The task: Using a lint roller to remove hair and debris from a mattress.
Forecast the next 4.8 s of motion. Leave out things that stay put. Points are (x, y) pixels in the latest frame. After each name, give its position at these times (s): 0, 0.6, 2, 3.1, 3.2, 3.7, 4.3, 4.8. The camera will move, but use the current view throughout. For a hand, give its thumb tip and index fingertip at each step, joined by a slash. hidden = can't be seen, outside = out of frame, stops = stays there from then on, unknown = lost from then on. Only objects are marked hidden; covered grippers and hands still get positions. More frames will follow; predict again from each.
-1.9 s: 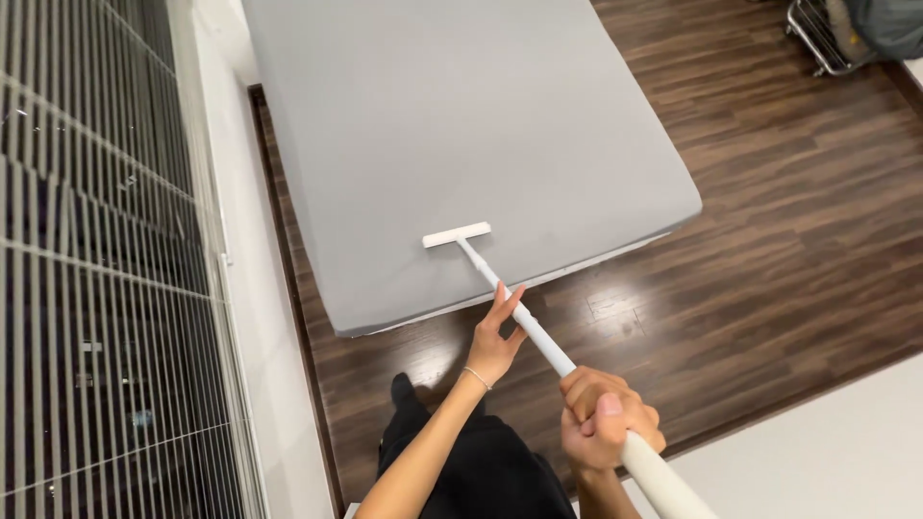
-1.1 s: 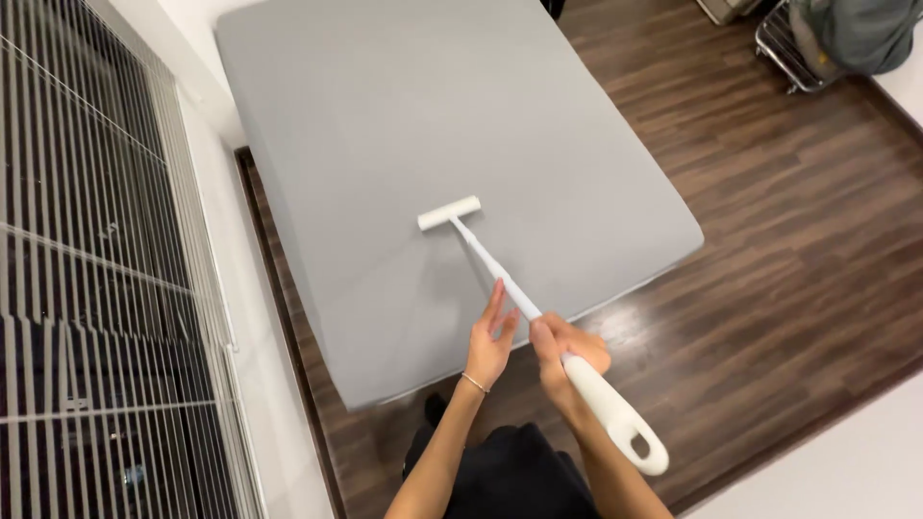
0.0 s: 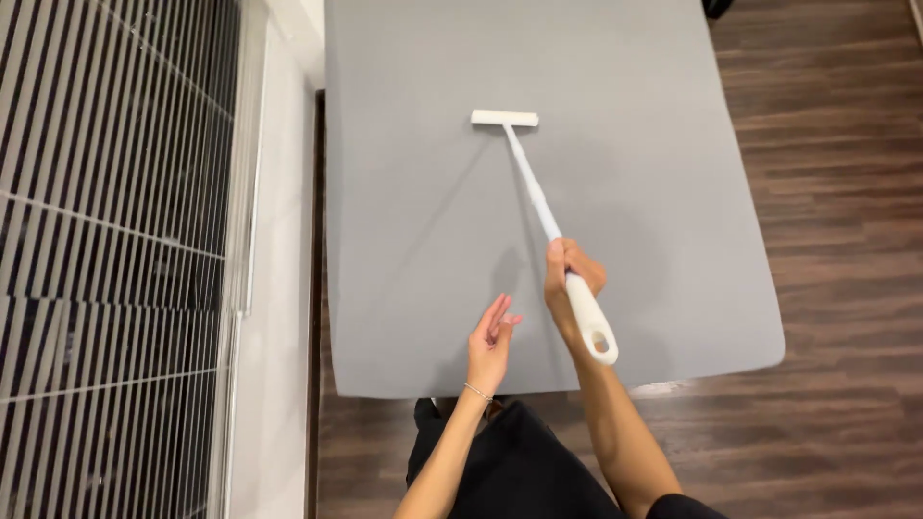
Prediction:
white long-handled lint roller: (535, 192) (530, 220) (760, 469) outside outside outside outside outside
left hand: (506, 319)/(502, 296) (517, 315)/(510, 290) (704, 444)/(717, 415) outside outside outside outside outside
right hand: (557, 243)/(557, 273) (555, 259)/(558, 285) outside outside outside outside outside outside

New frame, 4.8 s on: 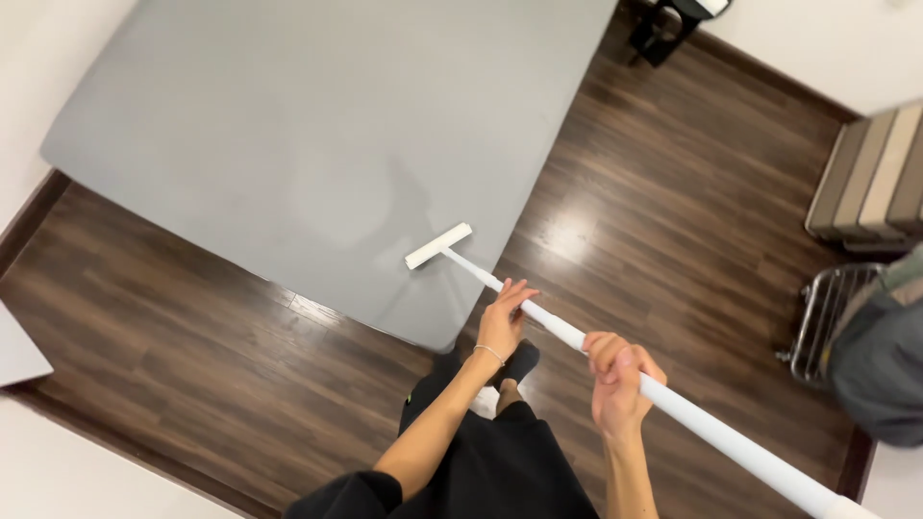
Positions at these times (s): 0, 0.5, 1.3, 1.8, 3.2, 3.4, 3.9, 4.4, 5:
white long-handled lint roller: (557, 326) (646, 234) (487, 55) outside outside outside outside outside outside
left hand: (519, 310)/(535, 291) (576, 233)/(589, 216) (485, 104)/(473, 89) (477, 4)/(454, 3) (468, 35)/(453, 45) (466, 39)/(452, 48) (512, 47)/(494, 49) (644, 34)/(603, 36) outside/(713, 2)
right hand: (628, 346)/(617, 377) (786, 247)/(758, 267) (525, 75)/(525, 85) outside outside outside outside outside outside

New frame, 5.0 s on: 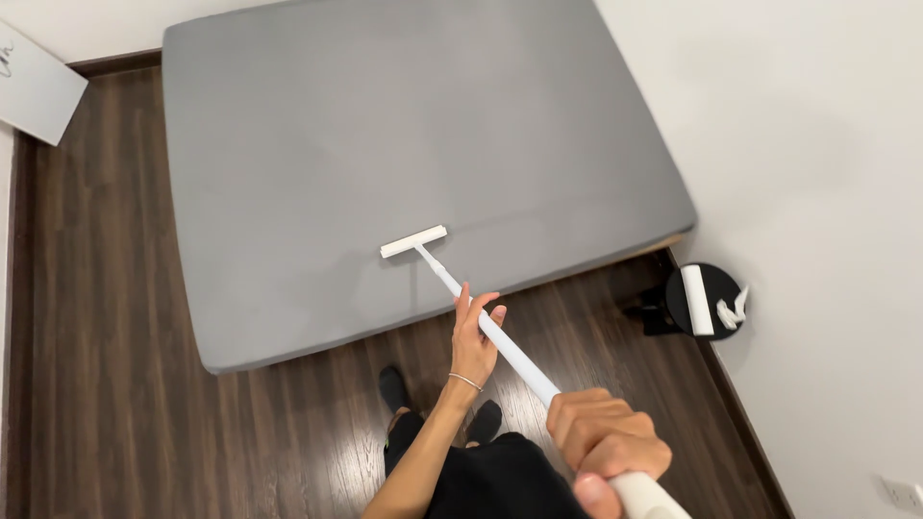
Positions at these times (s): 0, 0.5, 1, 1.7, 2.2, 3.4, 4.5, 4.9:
white long-handled lint roller: (480, 317) (581, 308) (565, 172) (543, 82) outside outside (608, 169) (682, 211)
left hand: (503, 309)/(499, 297) (592, 321)/(588, 309) (559, 249)/(552, 219) (548, 165)/(546, 155) (516, 134)/(509, 129) (543, 126)/(534, 122) (622, 216)/(625, 197) (661, 238)/(643, 220)
right hand: (574, 476)/(586, 472) (671, 463)/(668, 469) (594, 227)/(603, 256) (582, 133)/(575, 159) (592, 14)/(588, 36) (558, 55)/(563, 68) (646, 204)/(646, 227) (806, 231)/(785, 265)

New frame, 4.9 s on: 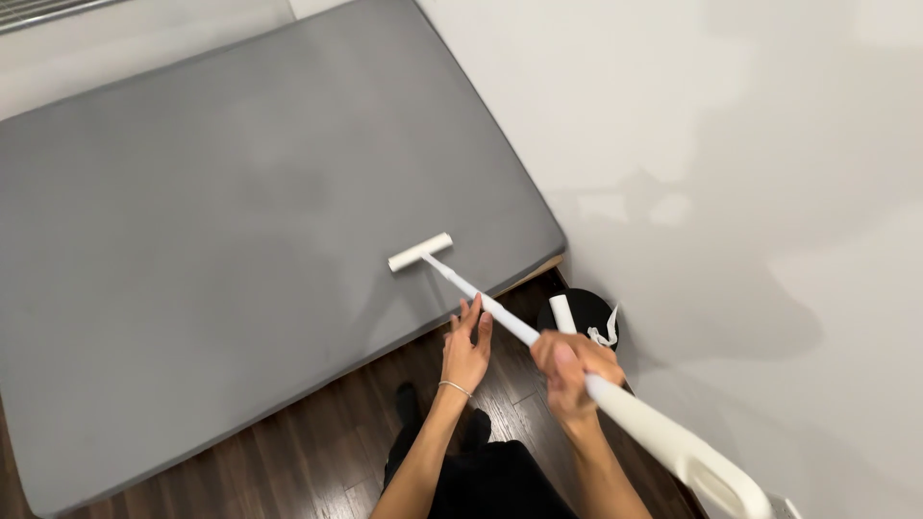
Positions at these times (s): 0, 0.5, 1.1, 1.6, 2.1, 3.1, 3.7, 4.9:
white long-handled lint roller: (487, 303) (541, 281) (515, 209) (482, 157) (489, 86) outside (362, 81) (206, 99)
left hand: (490, 317)/(477, 295) (540, 292)/(528, 267) (527, 267)/(515, 244) (490, 238)/(484, 222) (492, 204)/(482, 194) (481, 174)/(469, 171) (437, 191)/(431, 185) (324, 236)/(322, 230)
right hand: (564, 347)/(559, 377) (634, 350)/(629, 375) (585, 272)/(581, 292) (529, 213)/(537, 233) (535, 131)/(544, 149) outside/(498, 17) (433, 98)/(423, 116) (258, 110)/(270, 128)

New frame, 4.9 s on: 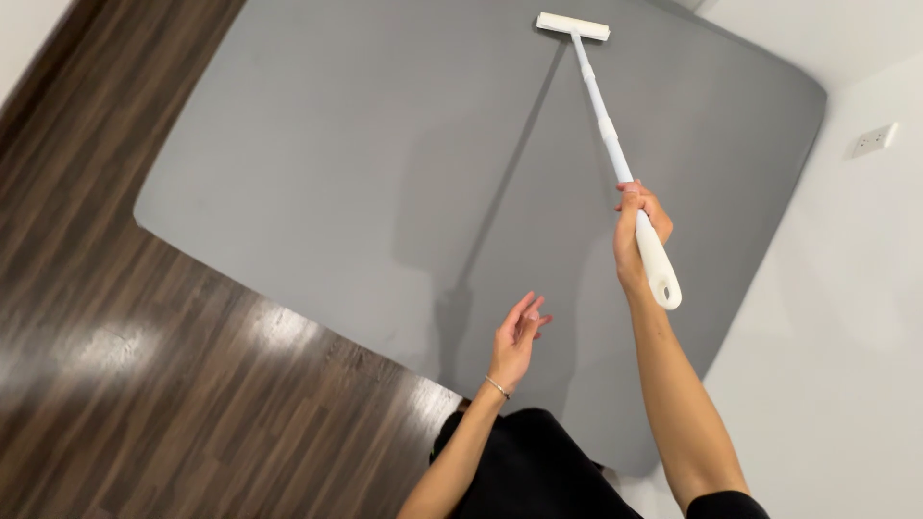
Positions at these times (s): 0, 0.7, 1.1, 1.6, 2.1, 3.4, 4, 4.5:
white long-handled lint roller: (606, 128) (700, 474) outside outside outside (96, 318) outside outside
left hand: (533, 313)/(531, 293) (659, 458)/(616, 394) (713, 514)/(720, 496) outside/(660, 518) outside/(452, 478) (160, 369)/(153, 351) outside outside
right hand: (633, 189)/(617, 206) outside outside outside outside (117, 312)/(158, 327) outside outside

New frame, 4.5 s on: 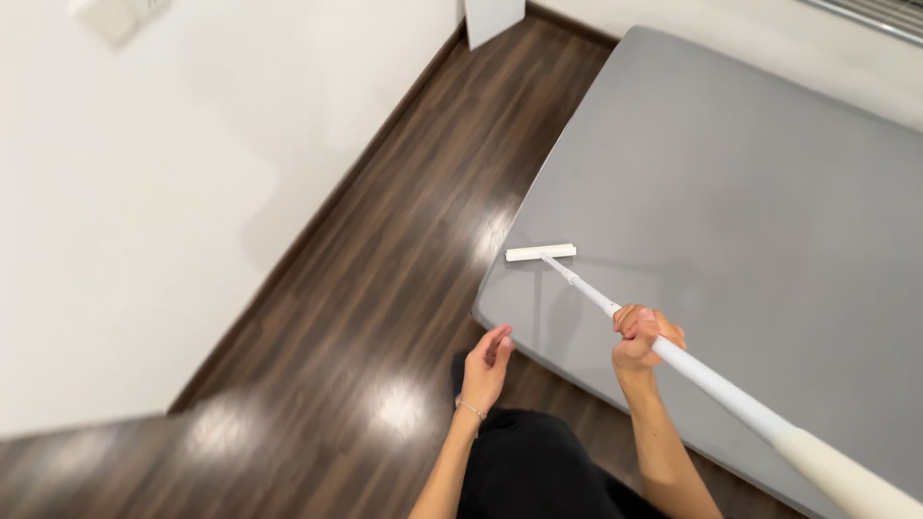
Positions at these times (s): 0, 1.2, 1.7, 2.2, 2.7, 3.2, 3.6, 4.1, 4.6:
white long-handled lint roller: (613, 310) (634, 91) outside outside outside outside outside outside outside
left hand: (508, 342)/(507, 327) (514, 98)/(521, 102) (542, 22)/(548, 30) outside outside outside outside outside outside
right hand: (647, 311)/(634, 337) (664, 99)/(642, 121) (670, 2)/(649, 23) outside outside outside outside outside outside

